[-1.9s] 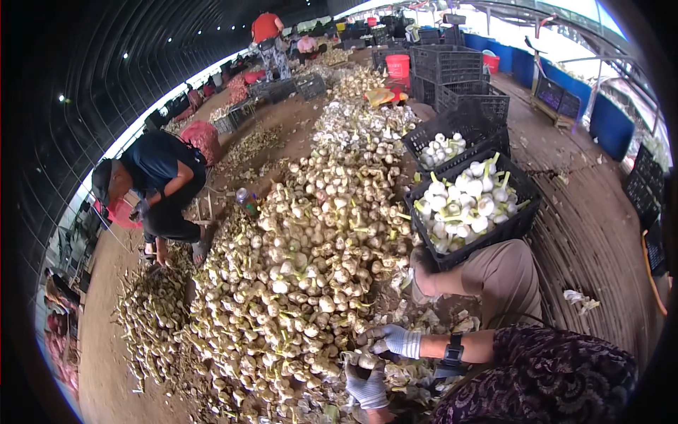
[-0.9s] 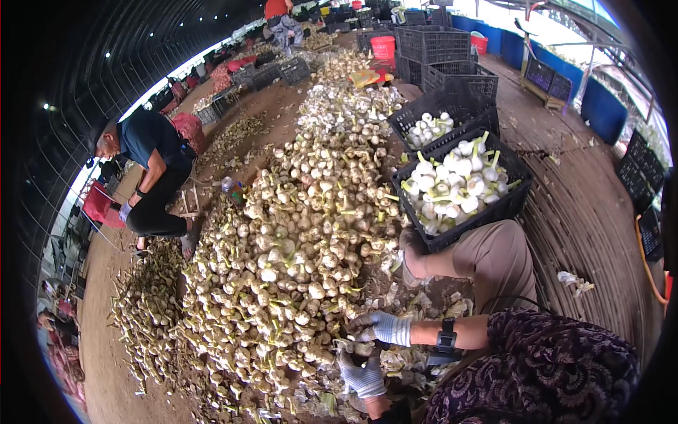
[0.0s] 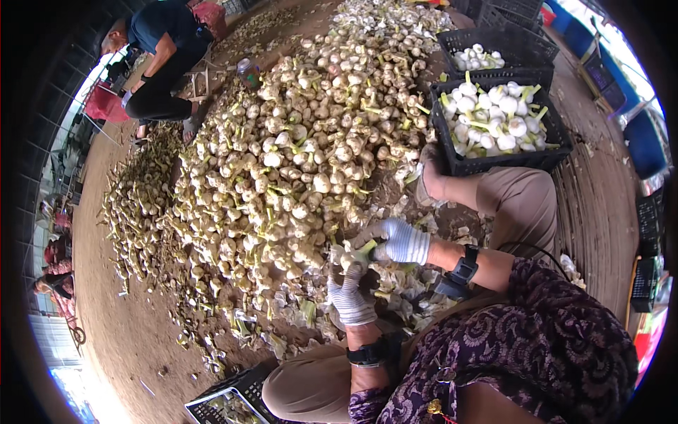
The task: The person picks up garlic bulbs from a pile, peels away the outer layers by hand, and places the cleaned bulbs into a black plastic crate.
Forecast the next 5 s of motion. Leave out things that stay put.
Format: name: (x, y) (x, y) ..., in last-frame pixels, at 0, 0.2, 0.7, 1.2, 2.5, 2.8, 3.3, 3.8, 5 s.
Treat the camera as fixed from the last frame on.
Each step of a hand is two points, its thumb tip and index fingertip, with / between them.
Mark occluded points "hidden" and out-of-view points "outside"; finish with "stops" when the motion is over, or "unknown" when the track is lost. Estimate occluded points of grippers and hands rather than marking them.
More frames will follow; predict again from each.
garlic bulb with green stem: (357, 259) (363, 267) (363, 265) (375, 242) hidden hidden hidden hidden hidden
garlic bulb with green stem: hidden hidden hidden hidden hidden (371, 239) (367, 251) (362, 248) (357, 265)
left hand: (354, 265)/(346, 251) (345, 266)/(359, 260) (347, 264)/(343, 253) (388, 278)/(385, 267) (367, 272)/(351, 263) (372, 258)/(340, 246) (378, 265)/(348, 250) (373, 258)/(344, 246) (374, 270)/(343, 255)
right hand: (376, 255)/(358, 245) (374, 251)/(356, 245) (374, 249)/(365, 244) (387, 226)/(382, 223) (365, 228)/(361, 232) (381, 204)/(379, 215) (368, 226)/(359, 224) (368, 229)/(354, 219) (358, 251)/(348, 235)

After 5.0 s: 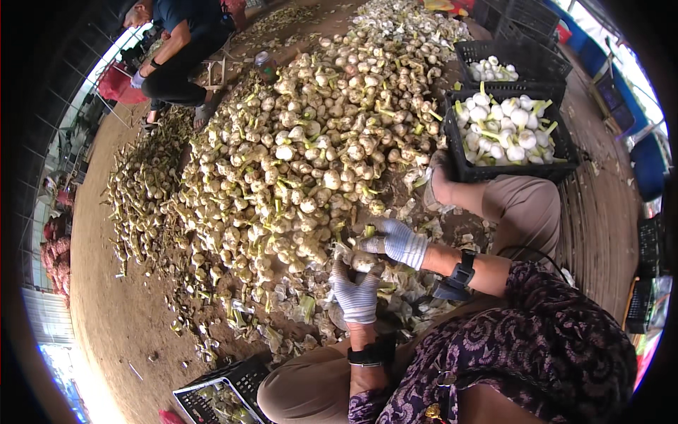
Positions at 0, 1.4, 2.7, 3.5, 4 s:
garlic bulb with green stem: hidden (369, 303) (364, 289) (374, 284) (373, 284)
garlic bulb with green stem: (362, 260) (363, 278) (384, 244) (387, 259) (382, 255)
left hand: (379, 266)/(349, 249) (351, 286)/(365, 267) (350, 270)/(348, 263) (366, 259)/(364, 253) (369, 260)/(369, 260)
right hand: (364, 245)/(355, 229) (385, 266)/(367, 250) (387, 222)/(383, 221) (389, 259)/(378, 255) (388, 254)/(377, 251)

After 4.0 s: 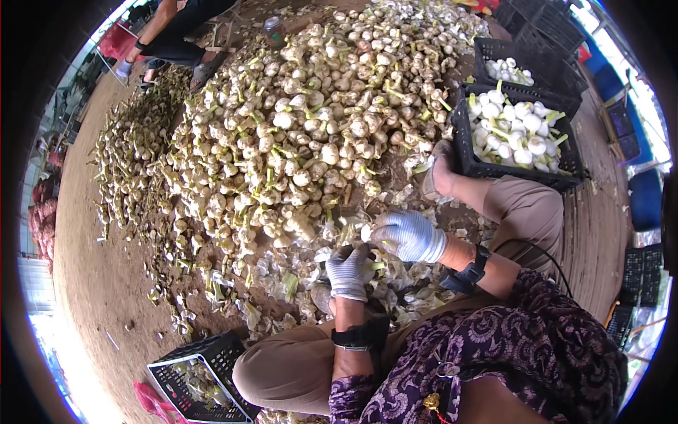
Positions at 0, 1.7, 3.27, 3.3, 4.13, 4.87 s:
left hand: (365, 243)/(365, 242) (373, 235)/(374, 240) (377, 243)/(345, 222) (378, 243)/(346, 222) (356, 248)/(346, 225) (355, 242)/(352, 230)
right hand: (387, 239)/(378, 235) (530, 85)/(533, 75) (362, 216)/(360, 215) (363, 217)/(361, 214) (373, 226)/(364, 206) (381, 220)/(372, 209)

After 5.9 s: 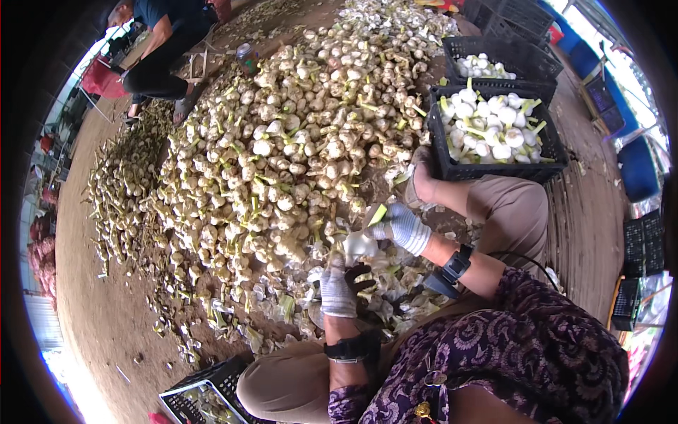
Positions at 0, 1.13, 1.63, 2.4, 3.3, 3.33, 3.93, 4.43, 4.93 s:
large garlic bulb with green stem: (360, 244) (508, 106) hidden hidden hidden hidden hidden hidden hidden
garlic bulb with green stem: hidden hidden hidden (351, 250) (340, 258) (342, 255) (334, 269) (346, 257) (359, 239)
left hand: (334, 255)/(350, 255) (392, 276)/(392, 274) (381, 275)/(375, 269) (358, 252)/(335, 240) (316, 260)/(335, 248) (321, 261)/(335, 247) (314, 269)/(330, 262) (342, 262)/(332, 249) (315, 285)/(290, 270)
right hand: (369, 231)/(366, 223) (455, 138)/(457, 133) (368, 208)/(363, 204) (350, 240)/(341, 227) (356, 258)/(337, 222) (357, 257)/(339, 225) (345, 254)/(339, 248) (351, 240)/(343, 233) (359, 225)/(358, 230)

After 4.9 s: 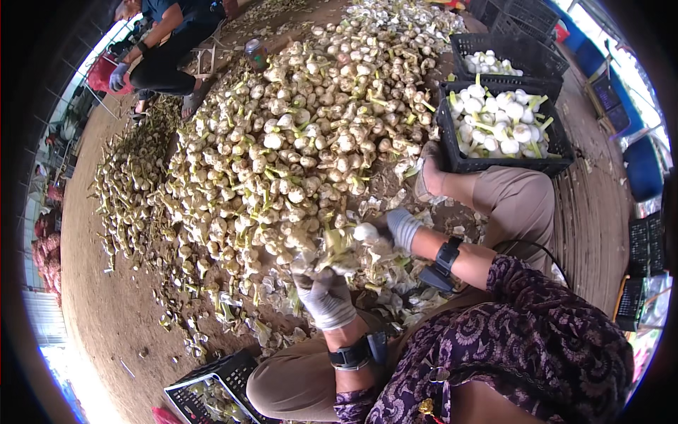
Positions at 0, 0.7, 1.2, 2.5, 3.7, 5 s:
garlic bulb with green stem: (367, 233) (344, 249) (351, 266) hidden (348, 297) (355, 303)
small garlic bulb with green stem: hidden hidden hidden (343, 266) (336, 271) (368, 223)
left hand: (325, 277)/(300, 263) (346, 262)/(348, 264) (318, 272)/(323, 271) (355, 270)/(335, 254) (332, 271)/(334, 261) (356, 286)/(352, 276)
right hand: (367, 219)/(366, 225) (349, 239)/(352, 236) (359, 242)/(356, 246) (337, 252)/(331, 242) (357, 263)/(336, 252) (371, 212)/(370, 212)

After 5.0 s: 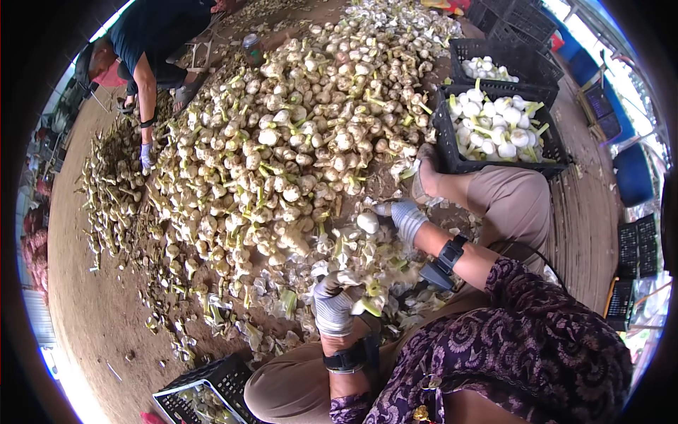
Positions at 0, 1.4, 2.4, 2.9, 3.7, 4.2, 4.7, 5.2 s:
garlic bulb with green stem: hidden hidden (307, 266) (318, 267) (341, 257) (330, 264) (332, 254) (334, 257)
left hand: (358, 285)/(354, 275) (360, 244)/(361, 243) (314, 269)/(301, 265) (341, 271)/(322, 259) (342, 271)/(330, 246) (308, 264)/(331, 254) (339, 265)/(314, 250) (345, 264)/(324, 253)
right hand: (371, 210)/(370, 211) (506, 74)/(501, 62) (324, 261)/(292, 249) (325, 248)/(317, 238) (356, 246)/(339, 222) (348, 255)/(331, 238) (347, 235)/(339, 232) (343, 244)/(335, 237)

